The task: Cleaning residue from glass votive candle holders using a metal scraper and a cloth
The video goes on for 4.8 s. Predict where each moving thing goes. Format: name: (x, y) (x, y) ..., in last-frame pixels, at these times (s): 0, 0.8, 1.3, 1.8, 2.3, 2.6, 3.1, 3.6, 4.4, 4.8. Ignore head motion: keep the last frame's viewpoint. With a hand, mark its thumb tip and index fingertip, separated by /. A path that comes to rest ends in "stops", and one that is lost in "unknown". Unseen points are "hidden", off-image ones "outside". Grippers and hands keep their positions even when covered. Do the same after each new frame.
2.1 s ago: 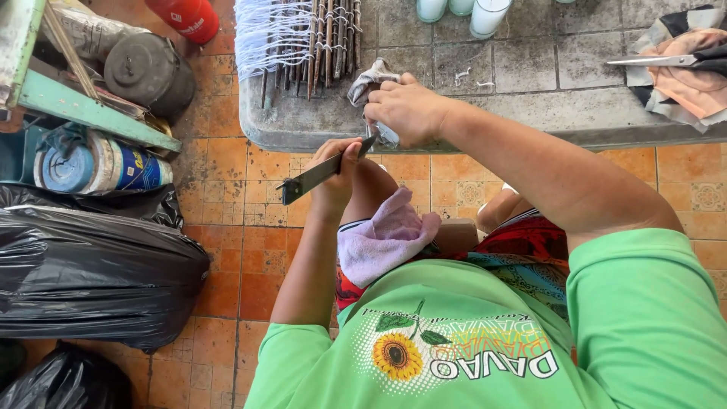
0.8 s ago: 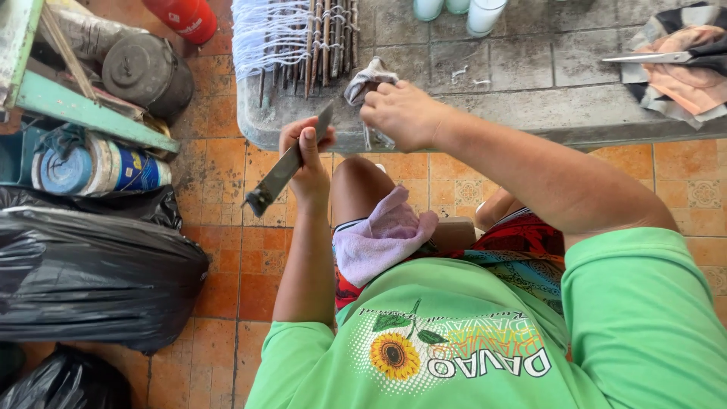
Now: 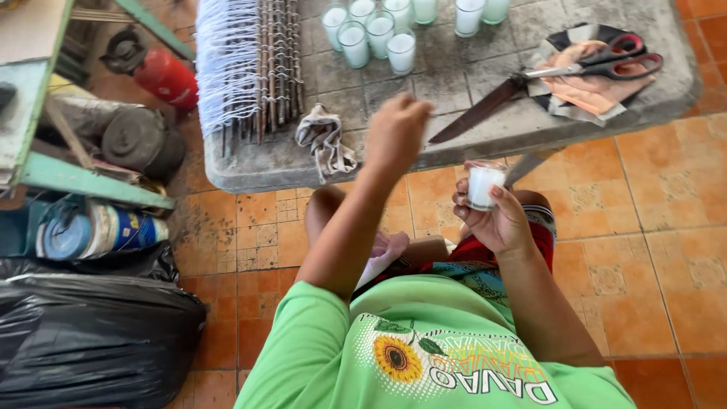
stained grey rag: (325, 140) (406, 217) (423, 229) (424, 226) (411, 209) (429, 219) (419, 230) (422, 221) (403, 209) (401, 216)
clear glass votive candle: (485, 186) (437, 214) (484, 201) (472, 208) (443, 225) (443, 225) (441, 220) (442, 221) (431, 205) (428, 212)
left hand: (430, 114)/(433, 112) (406, 183)/(401, 182) (410, 197)/(415, 216) (403, 205)/(405, 209) (411, 198)/(411, 196) (431, 220)/(430, 210) (413, 203)/(417, 209) (422, 210)/(423, 206) (401, 193)/(404, 194) (403, 200)/(403, 199)
right hand: (494, 190)/(470, 178) (420, 239)/(418, 201) (470, 231)/(467, 190) (457, 238)/(451, 208) (455, 232)/(438, 212) (451, 205)/(427, 223) (444, 229)/(441, 209) (446, 188)/(435, 213) (451, 192)/(427, 188) (439, 182)/(410, 193)

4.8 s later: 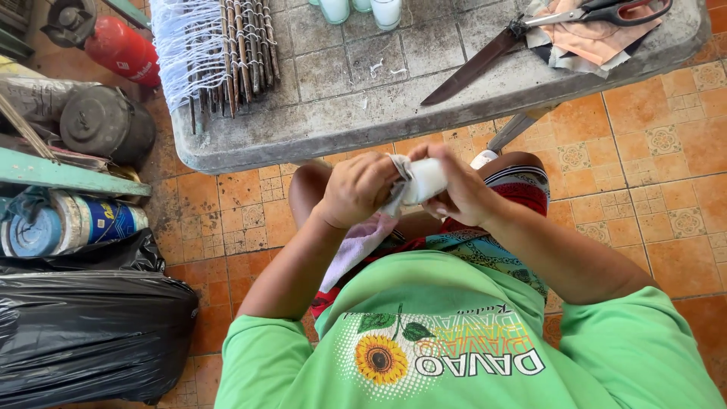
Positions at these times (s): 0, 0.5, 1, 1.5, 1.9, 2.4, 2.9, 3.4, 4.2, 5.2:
stained grey rag: (398, 185) (398, 198) (400, 188) (304, 124) (364, 149) (338, 155) (349, 170) (358, 182) (363, 164) (364, 189)
clear glass votive candle: (425, 180) (422, 170) (427, 170) (452, 161) (435, 155) (431, 173) (422, 215) (442, 179) (434, 175) (441, 184)
left hand: (397, 167)/(397, 166) (382, 156)/(385, 161) (379, 161)/(388, 162) (282, 90)/(289, 90) (362, 138)/(361, 143) (425, 167)/(425, 166) (425, 200)/(432, 202) (358, 170)/(361, 171) (416, 184)/(420, 178) (366, 174)/(363, 156)
right hand: (435, 145)/(403, 159) (449, 178)/(413, 146) (415, 192)/(444, 165) (430, 182)/(462, 143) (420, 191)/(427, 143) (423, 203)/(411, 164) (437, 243)/(398, 220) (426, 214)/(425, 171) (414, 190)/(421, 160) (418, 203)/(420, 171)

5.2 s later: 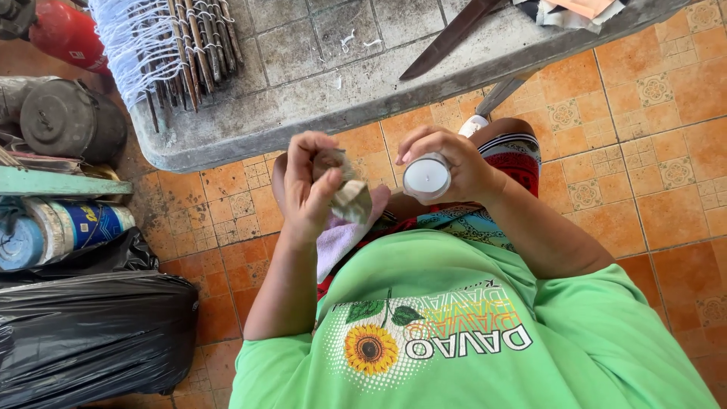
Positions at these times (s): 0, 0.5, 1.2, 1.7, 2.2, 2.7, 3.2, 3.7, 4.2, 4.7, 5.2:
metal knife blade scraper: (450, 38) (450, 38) (450, 38) (450, 38) (450, 38) (450, 38) (450, 38) (450, 38) (475, 20) (238, 66) (141, 134)
stained grey rag: (344, 187) (411, 193) (268, 129) (257, 118) (253, 115) (260, 117) (267, 118) (254, 89) (240, 57) stops
clear glass votive candle: (427, 178) (415, 171) outside outside stops
green-tinted glass votive candle: hidden hidden outside outside outside outside outside (468, 29) (500, 113) (437, 107) (309, 105)
left hand: (344, 172)/(340, 150) (410, 206)/(416, 205) (250, 92)/(247, 86) (245, 92)/(242, 86) (243, 88)/(240, 82) (246, 87)/(244, 79) (250, 88)/(248, 81) (258, 8)/outside (456, 49)/(440, 44) (246, 100)/(236, 105) (188, 119)/(187, 115)
right hand: (405, 195)/(404, 161) (394, 189)/(402, 152) outside outside outside outside outside (497, 11)/outside (463, 130)/(497, 78) (411, 134)/(420, 79) (287, 136)/(284, 86)

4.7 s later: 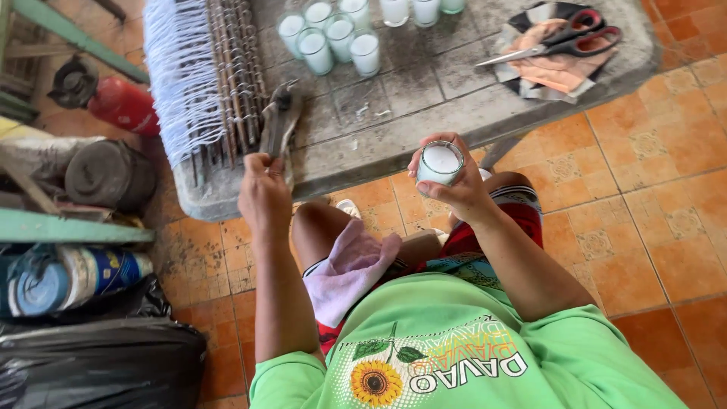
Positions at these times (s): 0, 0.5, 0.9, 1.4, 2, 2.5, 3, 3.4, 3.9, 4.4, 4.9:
metal knife blade scraper: (274, 134) (192, 189) (219, 199) (241, 186) (253, 189) (256, 189) (255, 188) (256, 187) (241, 174) (245, 156) (229, 192)
green-tinted glass votive candle: (438, 165) (329, 163) (306, 147) (310, 145) (311, 147) (311, 149) (312, 150) (314, 152) (313, 156) (365, 113) (342, 134)
left hand: (277, 160)/(268, 164) (231, 176)/(230, 173) (240, 177)/(238, 176) (256, 169)/(273, 157) (265, 168)/(277, 153) (270, 168)/(282, 153) (271, 165)/(287, 152) (273, 165)/(294, 154) (271, 155)/(293, 156) (254, 138)/(276, 123) (236, 172)/(251, 156)
right hand: (417, 188)/(423, 143) (310, 189)/(310, 149) (296, 171)/(294, 135) (291, 167)/(294, 131) (294, 168)/(295, 135) (295, 172)/(293, 139) (291, 173)/(289, 144) (289, 176)/(290, 148) (295, 181)/(286, 151) (368, 96)/(349, 102) (315, 161)/(333, 119)

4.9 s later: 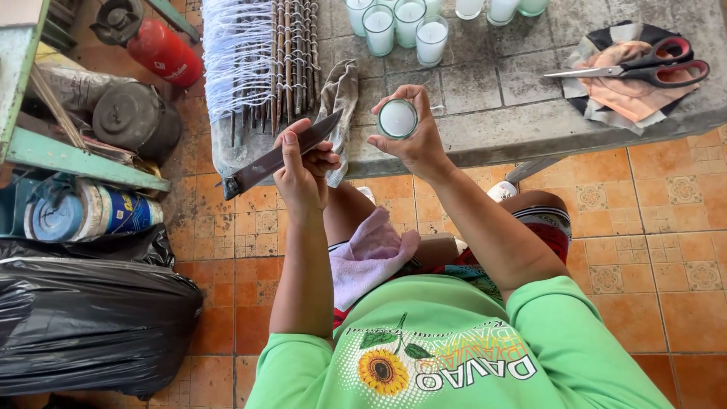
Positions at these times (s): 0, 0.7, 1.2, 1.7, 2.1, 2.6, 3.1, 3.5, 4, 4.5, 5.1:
metal knife blade scraper: (282, 157) (288, 153) (284, 166) (342, 146) (347, 136) (291, 163) (299, 163) (309, 159) (311, 160) (314, 157) (311, 136)
green-tinted glass votive candle: (398, 118) (423, 103) (400, 117) (413, 107) (440, 88) (373, 124) (363, 131) (362, 132) (362, 132) (364, 134) (421, 113)
left hand: (286, 138)/(303, 124) (293, 135)/(308, 119) (291, 146)/(306, 129) (370, 123)/(383, 116) (374, 113)/(384, 106) (303, 140)/(317, 123) (316, 141)/(328, 130) (323, 136)/(338, 125) (325, 138)/(340, 129) (330, 136)/(346, 131) (353, 125)/(355, 113)
right hand: (367, 142)/(396, 101) (430, 81)/(405, 97) (375, 143)/(393, 96) (430, 112)/(400, 83) (429, 101)/(433, 63) (355, 148)/(369, 102) (338, 153)/(363, 115) (338, 150)/(361, 116) (338, 152)/(358, 118) (342, 151)/(361, 118) (406, 151)/(405, 106)

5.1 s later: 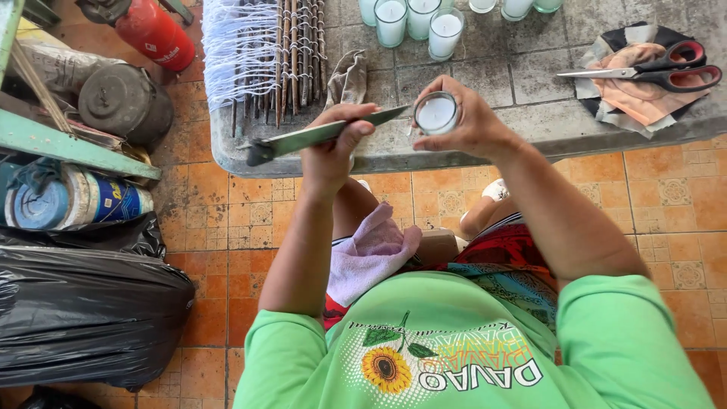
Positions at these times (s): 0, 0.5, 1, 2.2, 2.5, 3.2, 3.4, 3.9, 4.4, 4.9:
metal knife blade scraper: (324, 133) (359, 152) (355, 119) (231, 182) (251, 170) (284, 157) (286, 157) (291, 157) (281, 142) (308, 120)
green-tinted glass votive candle: (436, 112) (443, 125) (452, 84) (333, 132) (335, 128) (340, 127) (339, 127) (339, 127) (340, 129) (429, 102)
left hand: (368, 124)/(370, 111) (417, 131)/(419, 125) (400, 107)/(401, 98) (246, 150)/(256, 145) (259, 145)/(280, 136) (294, 131)/(311, 123) (296, 132)/(312, 125) (305, 131)/(321, 127) (305, 122)/(324, 129) (343, 102)/(346, 84)
right hand: (419, 151)/(420, 105) (438, 154)/(428, 120) (474, 67)/(447, 59) (320, 153)/(327, 114) (329, 149)/(326, 109) (320, 150)/(325, 110) (318, 151)/(323, 113) (320, 149)/(323, 114) (322, 152)/(322, 116) (415, 129)/(415, 83)

